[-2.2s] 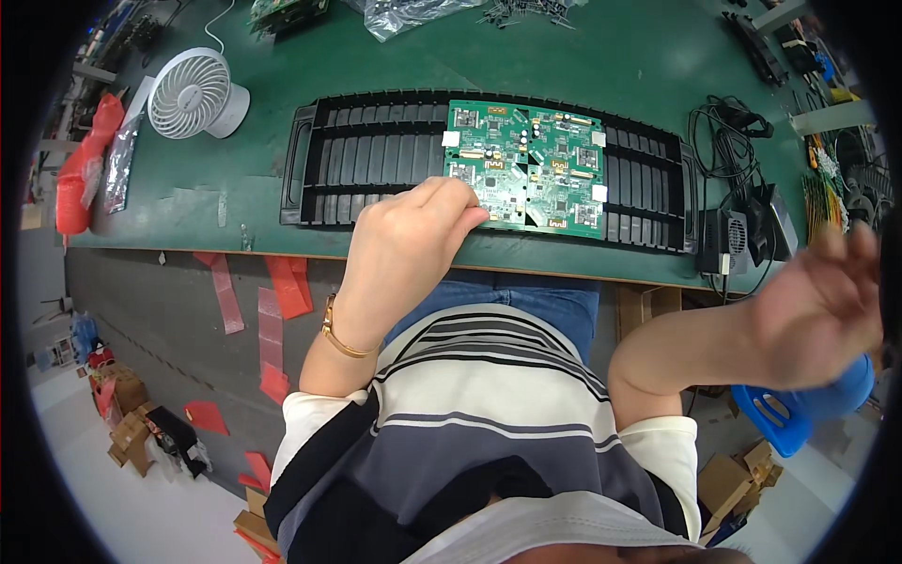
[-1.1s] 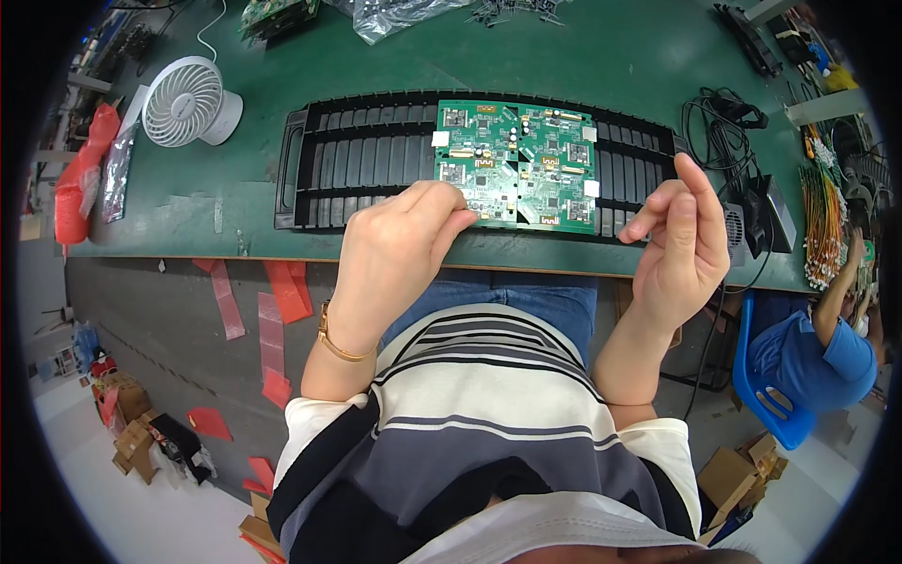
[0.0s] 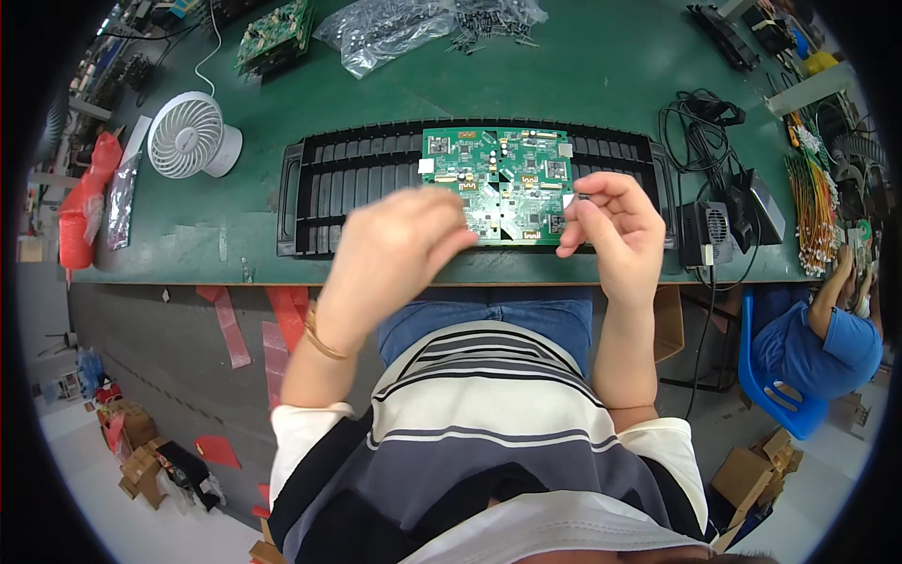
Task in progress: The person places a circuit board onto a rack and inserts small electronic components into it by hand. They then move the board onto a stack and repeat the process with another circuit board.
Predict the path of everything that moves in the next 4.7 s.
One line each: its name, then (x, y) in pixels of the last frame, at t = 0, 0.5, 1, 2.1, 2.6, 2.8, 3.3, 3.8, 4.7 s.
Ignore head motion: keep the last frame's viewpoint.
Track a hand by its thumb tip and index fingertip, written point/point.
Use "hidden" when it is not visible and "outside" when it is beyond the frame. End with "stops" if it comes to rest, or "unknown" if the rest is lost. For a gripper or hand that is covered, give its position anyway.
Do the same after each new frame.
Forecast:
small black capacitor: (582, 196) (546, 183) (560, 185) (542, 177) (530, 185) (536, 183) hidden hidden hidden
small black capacitor: hidden hidden hidden (476, 198) (473, 189) (487, 191) (496, 191) (275, 189) hidden
left hand: (459, 223)/(452, 213) (473, 57)/(476, 51) (468, 58)/(469, 56) (458, 209)/(465, 196) (468, 204)/(467, 190) (480, 203)/(479, 188) (491, 204)/(491, 189) (234, 209)/(205, 21) (228, 362)/(123, 264)
right hand: (576, 206)/(575, 182) (547, 194)/(546, 184) (566, 193)/(563, 186) (554, 185)/(547, 172) (548, 188)/(540, 182) (551, 188)/(541, 182) (666, 157)/(655, 135) (804, 333)/(805, 325) (826, 314)/(819, 299)

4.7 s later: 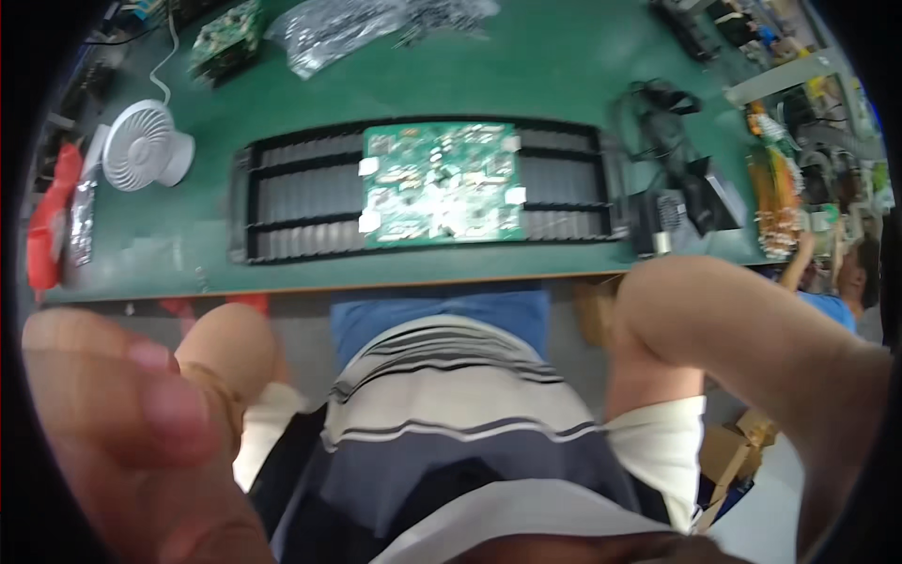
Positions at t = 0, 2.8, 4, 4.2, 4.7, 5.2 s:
small black capacitor: hidden (393, 171) (427, 194) (427, 195) (425, 208) (426, 211)
left hand: (164, 370)/(73, 289) (373, 184)/(381, 160) (414, 205)/(421, 190) (414, 204)/(422, 190) (415, 218)/(420, 203) (413, 221)/(419, 207)
right hand: (793, 300)/(785, 285) (639, 61)/(610, 60) (461, 34)/(463, 34) (452, 33)/(462, 41) (423, 20)/(423, 21) (452, 78)/(445, 71)

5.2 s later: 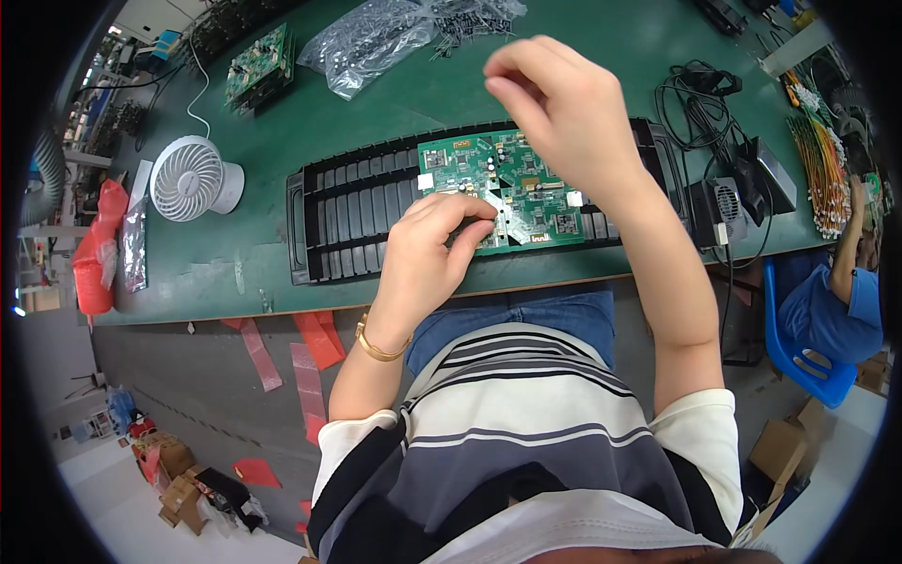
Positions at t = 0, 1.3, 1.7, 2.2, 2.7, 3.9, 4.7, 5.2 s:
small black capacitor: (488, 76) (533, 191) (533, 193) (530, 197) hidden (508, 204) (505, 211) hidden
left hand: (481, 231)/(486, 217) (436, 49)/(444, 35) (444, 54)/(448, 49) (446, 57)/(449, 58) (439, 62)/(442, 63) (473, 216)/(475, 197) (480, 219)/(481, 202) (485, 227)/(483, 212)
right hand: (505, 86)/(497, 79) (542, 203)/(537, 191) stops

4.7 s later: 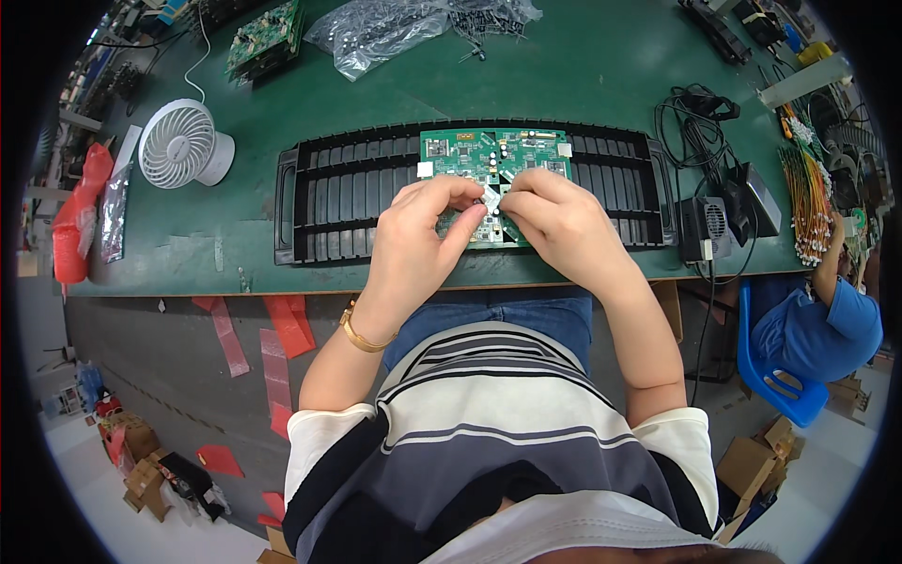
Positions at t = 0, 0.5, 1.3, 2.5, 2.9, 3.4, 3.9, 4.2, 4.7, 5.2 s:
small black capacitor: (482, 200) (487, 208) (488, 211) (489, 211) (489, 211) (498, 223) (497, 223) (497, 222) hidden hidden
small black capacitor: hidden hidden (469, 49) (512, 85) (521, 92) (526, 130) (531, 206) (522, 205) (514, 209) (506, 214)
left hand: (475, 214)/(478, 197) (479, 222)/(479, 207) (481, 223)/(480, 209) (482, 223)/(483, 210) (480, 223)/(484, 209) (481, 226)/(491, 221) (484, 231)/(493, 225) (481, 233)/(490, 223) (463, 233)/(475, 218) (421, 210)/(414, 190)
right hand: (520, 216)/(518, 208) (489, 59)/(489, 51) (476, 51)/(479, 48) (523, 92)/(513, 81) (531, 99)/(520, 89) (545, 138)/(531, 130) (543, 214)/(536, 206) (538, 216)/(531, 207) (534, 215)/(525, 209) (531, 221)/(517, 210)

